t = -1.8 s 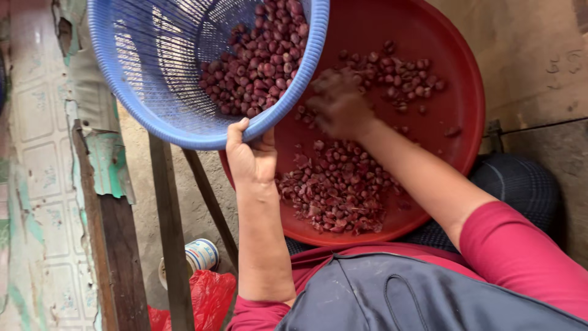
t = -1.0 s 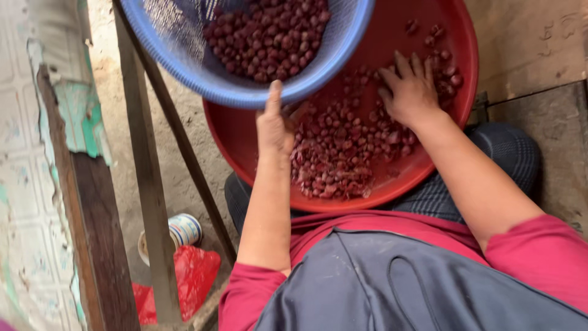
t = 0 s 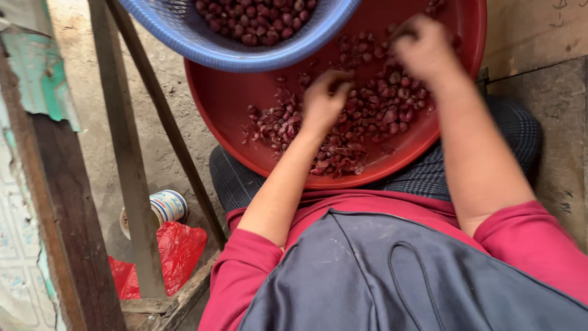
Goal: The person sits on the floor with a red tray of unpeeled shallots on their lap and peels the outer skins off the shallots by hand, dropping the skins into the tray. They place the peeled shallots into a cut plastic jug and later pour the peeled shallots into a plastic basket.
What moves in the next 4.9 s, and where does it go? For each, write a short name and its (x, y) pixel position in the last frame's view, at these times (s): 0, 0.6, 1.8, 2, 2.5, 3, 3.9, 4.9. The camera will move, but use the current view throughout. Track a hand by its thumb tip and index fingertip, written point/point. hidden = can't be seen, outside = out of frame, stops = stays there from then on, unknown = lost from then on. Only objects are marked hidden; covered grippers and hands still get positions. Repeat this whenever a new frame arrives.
left hand: (348, 86)/(347, 74) (357, 87)/(358, 89) (364, 100)/(363, 89) (362, 98)/(360, 86) (353, 100)/(354, 88) (343, 93)/(344, 91) (358, 89)/(360, 86) (369, 93)/(363, 83)
right hand: (397, 43)/(394, 36) (366, 95)/(362, 82) (378, 79)/(383, 73) (372, 89)/(371, 86) (370, 101)/(380, 81) (405, 48)/(407, 27) (368, 90)/(364, 85) (370, 75)/(371, 81)

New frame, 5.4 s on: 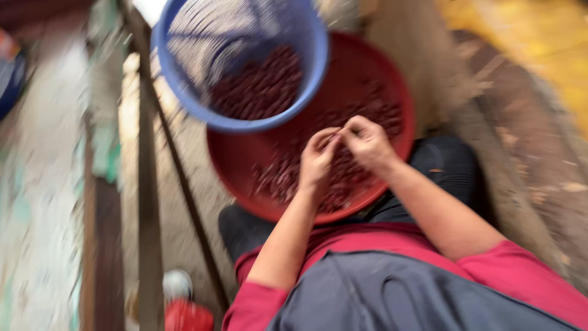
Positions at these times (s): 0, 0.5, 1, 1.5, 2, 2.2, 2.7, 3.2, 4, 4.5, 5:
bright pink shallot: (341, 133) (336, 138) (331, 142) (367, 119) (311, 129) (330, 126) (587, 150) outside hidden hidden hidden
few peeled shallots: hidden hidden hidden hidden hidden hidden hidden hidden (412, 78) (316, 67) hidden
left hand: (337, 139)/(337, 131) (327, 145)/(328, 139) (323, 137)/(327, 144) (340, 143)/(346, 137) (307, 130)/(312, 129) (321, 138)/(324, 126) (548, 149)/(557, 144) outside (402, 89)/(400, 67) (280, 83)/(272, 66) (325, 134)/(327, 128)
right hand: (341, 129)/(341, 134) (339, 130)/(348, 133) (332, 149)/(330, 141) (366, 125)/(364, 123) (313, 142)/(306, 128) (327, 137)/(327, 123) (579, 170)/outside outside (441, 12)/(393, 64) (316, 24)/(291, 31) (385, 124)/(377, 116)

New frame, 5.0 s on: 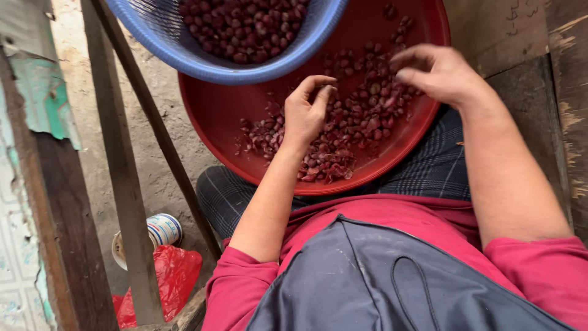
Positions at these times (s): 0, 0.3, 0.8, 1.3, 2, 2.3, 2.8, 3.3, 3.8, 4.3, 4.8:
left hand: (330, 87)/(333, 79) (340, 90)/(341, 81) (361, 86)/(359, 80) (344, 93)/(340, 88) (361, 101)/(368, 86) (334, 85)/(337, 82) (332, 89)/(336, 87) (331, 84)/(335, 80) (320, 82)/(323, 78) (326, 70)/(353, 63) (314, 57)/(340, 45)
right hand: (405, 76)/(396, 65) (383, 75)/(381, 60) (374, 65)/(373, 66) (397, 95)/(395, 79) (390, 91)/(388, 76) (388, 70)/(390, 59) (394, 61)/(392, 55) (378, 67)/(379, 59) (348, 74)/(354, 68) (379, 67)/(354, 61) (415, 52)/(414, 34)

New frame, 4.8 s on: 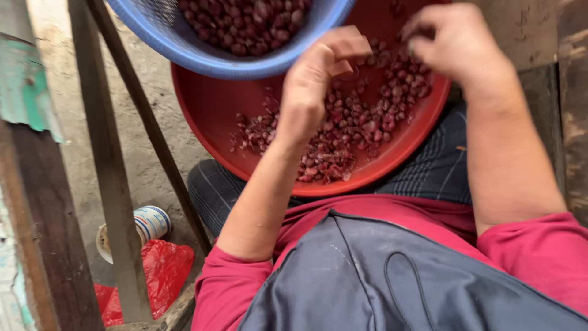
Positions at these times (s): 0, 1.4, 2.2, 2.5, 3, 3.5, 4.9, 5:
left hand: (318, 56)/(346, 43) (355, 99)/(354, 90) (351, 101)/(355, 94) (349, 104)/(354, 97) (361, 111)/(356, 107) (343, 93)/(342, 90) stops
right hand: (419, 53)/(419, 34) (369, 100)/(372, 69) (360, 106)/(368, 85) (409, 59)/(411, 50) (358, 111)/(361, 113) (384, 93)/(385, 75) (406, 70)/(405, 60) (390, 79)/(392, 63)

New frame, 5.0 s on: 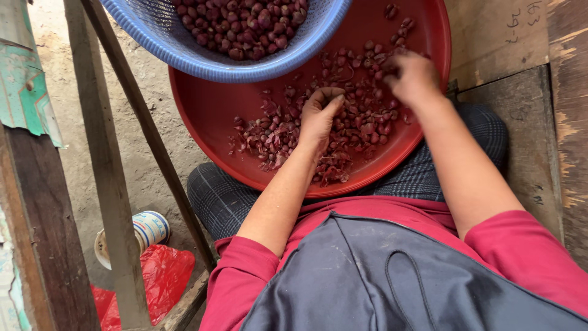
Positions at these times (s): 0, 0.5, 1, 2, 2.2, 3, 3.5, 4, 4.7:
small purple shallot: hidden (356, 89) (342, 98) hidden hidden hidden hidden hidden hidden
left hand: (341, 97)/(341, 90) (354, 96)/(354, 81) (340, 97)/(340, 94) (350, 94)/(351, 83) (350, 97)/(351, 79) (345, 105)/(342, 103) (337, 134)/(341, 129) (339, 90)/(341, 85) (315, 68)/(329, 77)
right hand: (385, 79)/(388, 63) (360, 92)/(352, 92) (343, 99)/(343, 100) (367, 94)/(364, 88) (359, 99)/(360, 91) (373, 82)/(370, 71) (372, 79)/(370, 73) (352, 85)/(344, 82) (354, 74)/(341, 88)

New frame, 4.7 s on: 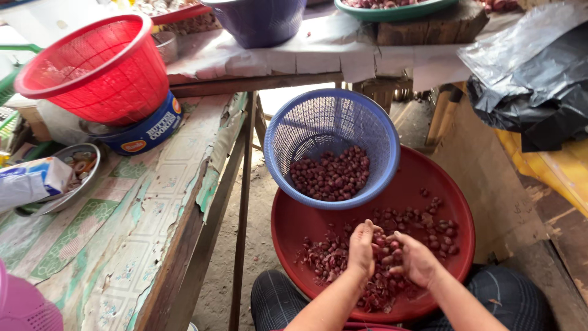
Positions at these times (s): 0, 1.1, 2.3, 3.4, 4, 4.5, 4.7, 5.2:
small purple shallot: hidden hidden hidden (403, 242) (398, 239) (388, 243) (392, 239) (401, 243)
left hand: (368, 219)/(378, 228) (386, 216)/(394, 200) (395, 241)/(397, 241) (402, 242)/(403, 242) (396, 241)/(395, 241) (390, 235)/(387, 240) (388, 233)/(387, 235) (401, 245)/(397, 241)
right hand: (398, 231)/(387, 240) (412, 207)/(409, 201) (439, 248)/(432, 246) (403, 234)/(407, 241) (403, 229)/(395, 234) (387, 241)/(388, 239) (397, 235)/(394, 236) (400, 229)/(399, 234)

